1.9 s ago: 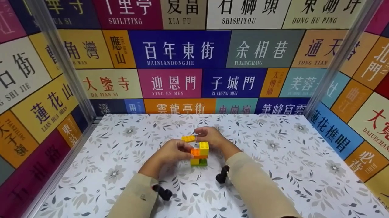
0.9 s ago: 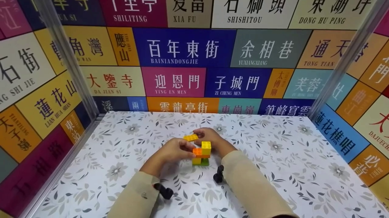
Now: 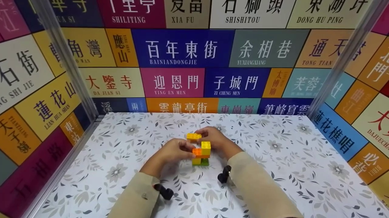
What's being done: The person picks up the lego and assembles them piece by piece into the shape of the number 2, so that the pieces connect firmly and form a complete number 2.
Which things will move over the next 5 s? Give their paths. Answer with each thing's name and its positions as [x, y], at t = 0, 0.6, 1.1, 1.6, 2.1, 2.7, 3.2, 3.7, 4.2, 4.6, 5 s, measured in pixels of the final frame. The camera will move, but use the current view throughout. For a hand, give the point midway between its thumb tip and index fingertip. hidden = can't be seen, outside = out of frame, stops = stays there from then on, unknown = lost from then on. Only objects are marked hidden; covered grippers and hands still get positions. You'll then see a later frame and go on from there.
flat yellow lego brick: [194, 136] [198, 133] [201, 132] [202, 133] [204, 137] [201, 142] stops
right hand: [201, 134] [205, 131] [208, 130] [209, 132] [210, 135] [208, 140] stops

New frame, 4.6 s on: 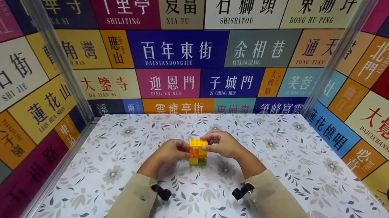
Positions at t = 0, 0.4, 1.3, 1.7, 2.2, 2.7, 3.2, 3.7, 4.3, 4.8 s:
flat yellow lego brick: [198, 142] [198, 143] [198, 143] [198, 143] [199, 143] [199, 141] [199, 135] [200, 132] stops
green, yellow and orange lego stack: [198, 156] [198, 156] [198, 156] [198, 156] [198, 156] [199, 155] [199, 151] [199, 148] stops
right hand: [205, 141] [205, 140] [205, 140] [209, 143] [211, 149] [210, 148] [211, 142] stops

